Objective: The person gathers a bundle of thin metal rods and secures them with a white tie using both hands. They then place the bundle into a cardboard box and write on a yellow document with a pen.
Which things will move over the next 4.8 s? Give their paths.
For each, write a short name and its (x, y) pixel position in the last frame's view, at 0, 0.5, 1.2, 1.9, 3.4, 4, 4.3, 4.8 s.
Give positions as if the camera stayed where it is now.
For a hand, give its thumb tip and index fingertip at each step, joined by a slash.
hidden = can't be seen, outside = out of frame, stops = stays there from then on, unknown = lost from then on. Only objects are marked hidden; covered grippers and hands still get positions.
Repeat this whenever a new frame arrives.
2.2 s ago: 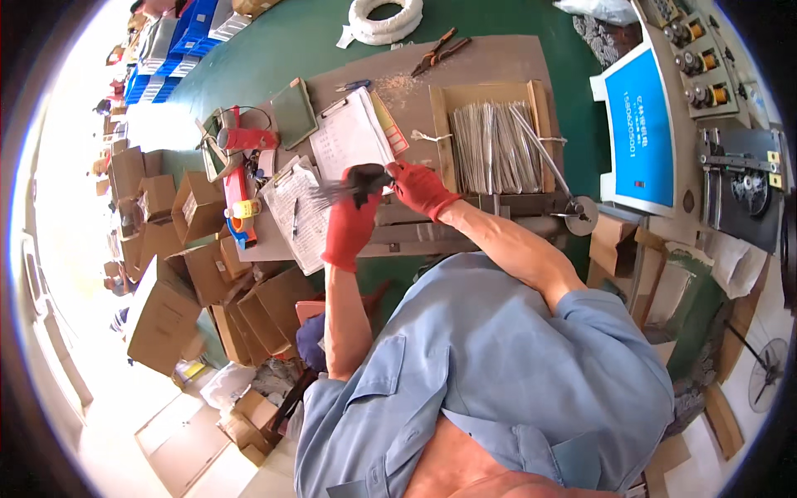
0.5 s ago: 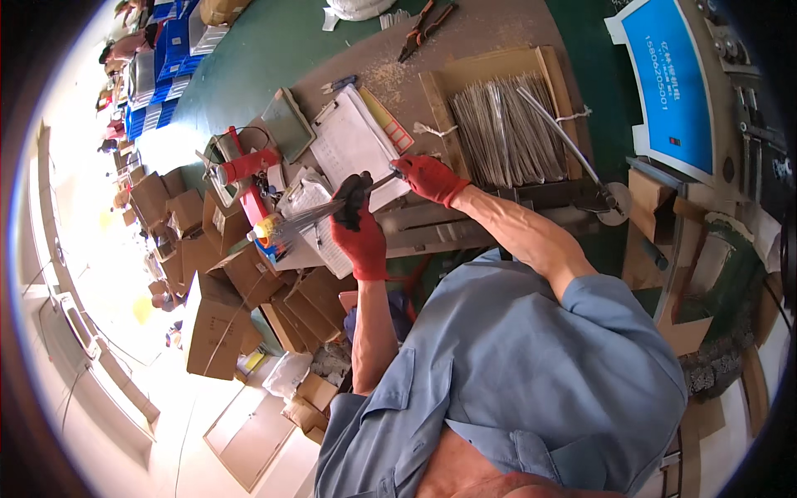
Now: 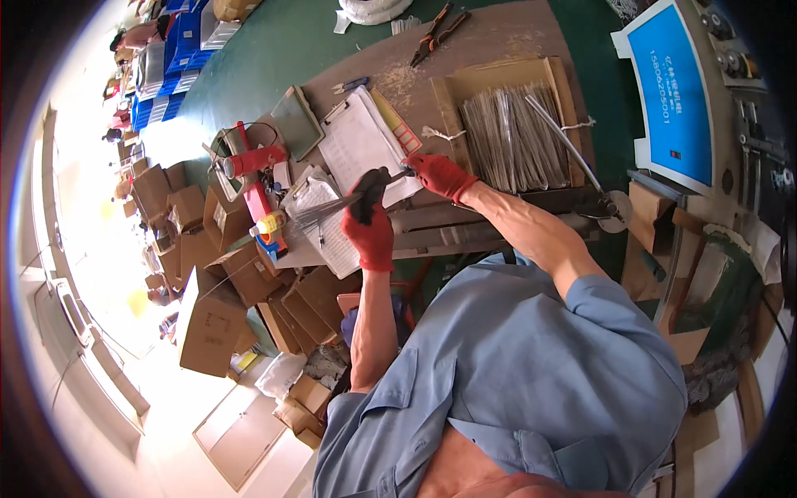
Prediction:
small bunch of thin metal rods: (349, 199) (319, 161) (323, 151) (341, 182) (385, 249) (396, 253) stops
orange and black pliers: (435, 37) (435, 37) (435, 37) (435, 37) (388, 207) (383, 217) (388, 213) (390, 215)
left hand: (371, 199)/(367, 176) (316, 164)/(320, 152) (315, 158)/(318, 142) (346, 206)/(357, 200) (395, 276)/(398, 269) (405, 282)/(408, 274) stops
right hand: (410, 172)/(404, 164) (408, 194)/(402, 185) (390, 215)/(385, 207) (460, 50)/(439, 22) (427, 217)/(415, 203) (422, 224)/(412, 212) (429, 218)/(414, 206) (429, 220)/(411, 205)

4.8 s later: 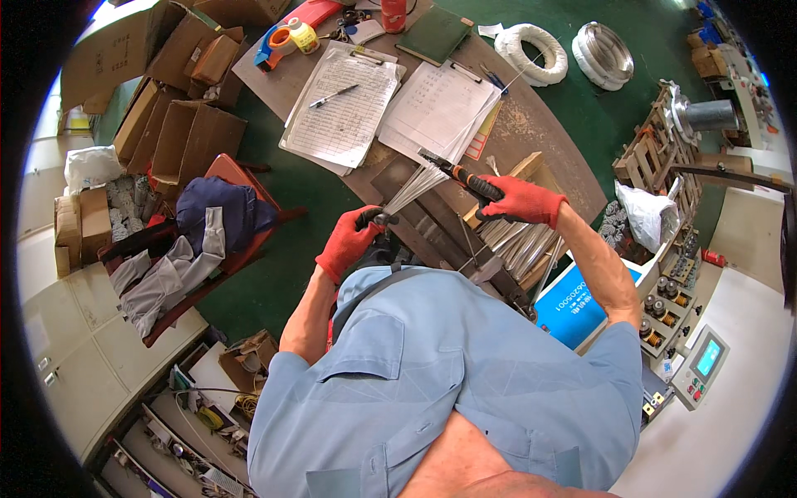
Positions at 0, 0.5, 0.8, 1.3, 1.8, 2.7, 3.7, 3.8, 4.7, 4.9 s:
small bunch of thin metal rods: (406, 195) (399, 197) (373, 214) (353, 216) (374, 205) (408, 195) (457, 245) (467, 258) (498, 299) (503, 300)
orange and black pliers: (460, 176) (451, 179) (425, 193) (525, 144) (537, 140) (547, 148) stops
left hand: (382, 222)/(387, 218) (375, 225)/(378, 222) (357, 241)/(357, 239) (341, 244)/(345, 245) (364, 235)/(368, 230) (386, 213)/(387, 219) (392, 238)/(398, 228) (406, 250)/(414, 240) (446, 282)/(462, 276) (463, 289)/(472, 282)
right hand: (483, 212)/(470, 187) (471, 213)/(461, 197) (440, 223)/(431, 205) (524, 157)/(529, 142) (545, 153)/(553, 130) (410, 211)/(395, 196) (517, 280)/(518, 264) (522, 290)/(527, 275) (534, 324)/(534, 320) (535, 325)/(535, 320)

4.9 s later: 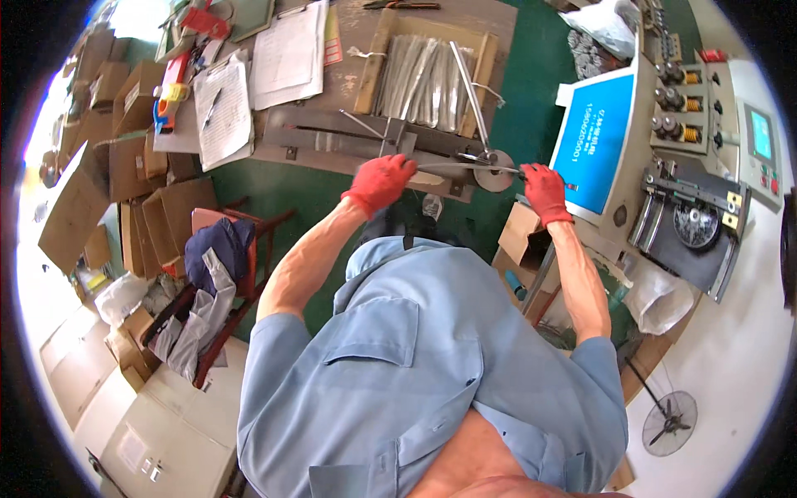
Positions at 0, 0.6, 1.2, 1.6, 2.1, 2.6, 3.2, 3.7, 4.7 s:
small bunch of thin metal rods: (463, 166) (496, 167) (478, 164) (483, 166) (487, 161) (493, 153) (485, 157) (483, 160) (470, 163)
metal lever handle of the rod cutter: (470, 93) (470, 93) (470, 93) (470, 93) (470, 93) (470, 93) (470, 93) (517, 92) (436, 241)
left hand: (405, 177)/(411, 165) (444, 168)/(451, 156) (437, 162)/(440, 155) (442, 165)/(447, 154) (458, 170)/(465, 163) (460, 157)/(462, 149) (458, 159)/(459, 152) (454, 161)/(456, 154) (451, 169)/(455, 159)
right hand: (527, 175)/(525, 170) (555, 191)/(552, 181) (521, 180)/(517, 173) (520, 180)/(518, 175) (523, 178)/(520, 168) (524, 175)/(528, 167) (511, 168)/(506, 137) (522, 178)/(502, 130) (468, 199)/(468, 203)

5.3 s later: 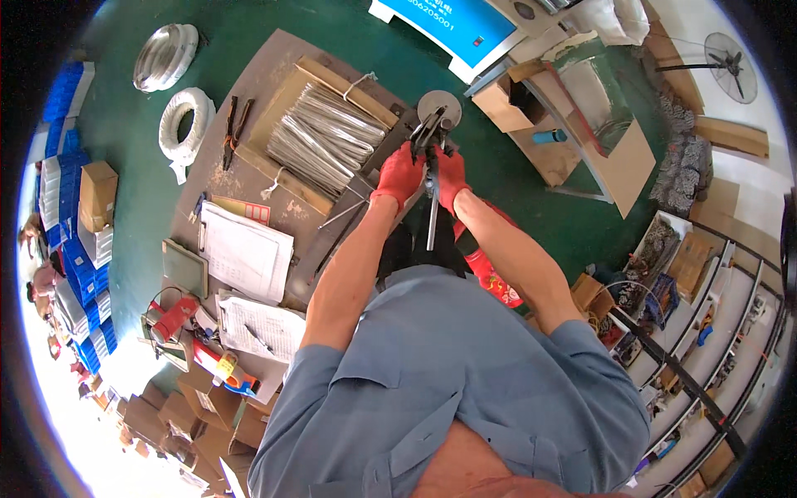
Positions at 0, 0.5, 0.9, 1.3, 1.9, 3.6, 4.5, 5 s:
small bunch of thin metal rods: (420, 133) (418, 136) (418, 134) (346, 143) hidden hidden hidden hidden
metal lever handle of the rod cutter: (433, 208) (411, 205) (508, 178) (512, 107) (257, 111) stops
white string tie: (273, 186) (273, 186) (273, 186) (273, 186) (273, 186) (289, 149) (314, 130) (314, 132)
left hand: (420, 152)/(415, 150) (416, 152)/(412, 147) (435, 157)/(420, 145) (326, 149)/(336, 133) (335, 147)/(346, 127) (320, 139)/(309, 129) (318, 146)/(303, 130) (314, 139)/(297, 133)
right hand: (433, 144)/(428, 150) (434, 144)/(423, 143) (473, 137)/(476, 132) (418, 119)/(408, 98) (379, 165)/(366, 154) (286, 152)/(275, 150) (322, 125)/(294, 127) (316, 137)/(296, 139)

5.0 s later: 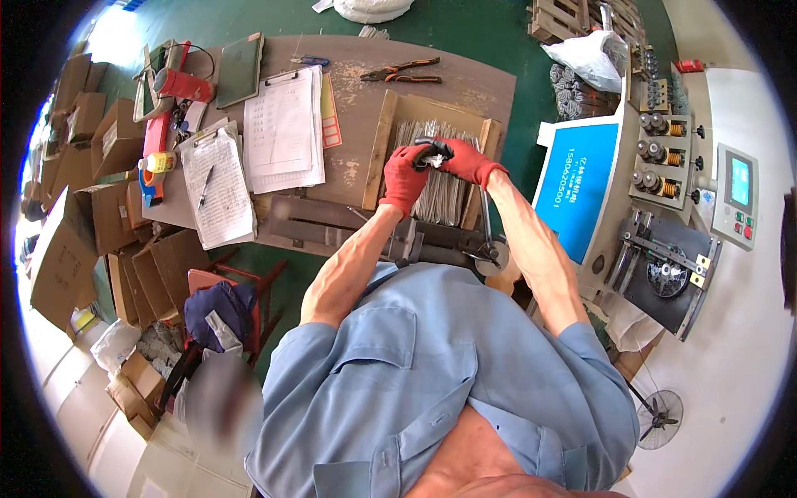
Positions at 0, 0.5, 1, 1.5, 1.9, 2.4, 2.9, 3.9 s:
white string tie: (432, 158) (432, 157) (433, 155) (435, 155) (431, 166) (431, 163) (428, 170) (417, 166)
left hand: (427, 163)/(428, 146) (426, 164)/(429, 144) (417, 163)/(422, 145) (414, 160)/(415, 144) (376, 166)/(372, 165) (355, 146)/(363, 145) (352, 122)/(368, 119) (334, 138)/(346, 141)
right hand: (431, 165)/(420, 145) (447, 160)/(443, 147) (451, 164)/(450, 152) (458, 163)/(459, 154) (494, 183)/(496, 179) (506, 184)/(502, 179) (474, 173)/(475, 191) (455, 201)/(460, 194)

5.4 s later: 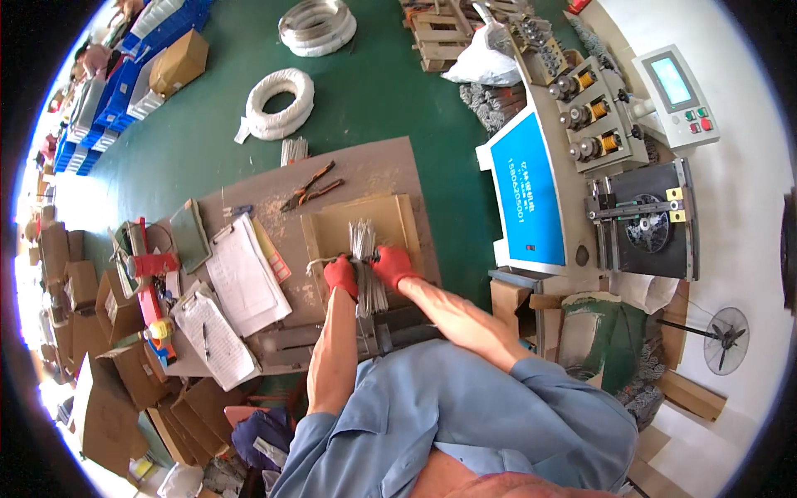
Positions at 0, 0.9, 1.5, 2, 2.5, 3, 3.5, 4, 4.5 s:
large bundle of thin metal rods: (366, 265) (359, 306) (370, 312) (373, 311) (369, 312) (373, 310) (382, 307) (382, 305) (390, 302)
white string tie: (361, 259) (351, 277) (365, 290) (367, 295) (363, 296) (361, 296) (370, 293) (369, 299) (372, 302)
left hand: (347, 257)/(345, 261) (317, 287)/(330, 283) (337, 294)/(346, 292) (339, 302)/(346, 294) (337, 301)/(343, 293) (337, 297)/(345, 287) (337, 299)/(347, 292) (338, 314)/(338, 306) (342, 313)/(347, 305)
right hand: (366, 260)/(377, 257) (385, 317)/(363, 281) (390, 318)/(370, 285) (397, 319)/(376, 285) (394, 326)/(381, 289) (397, 322)/(382, 288) (405, 315)/(391, 284) (412, 320)/(393, 286) (419, 314)/(398, 281)

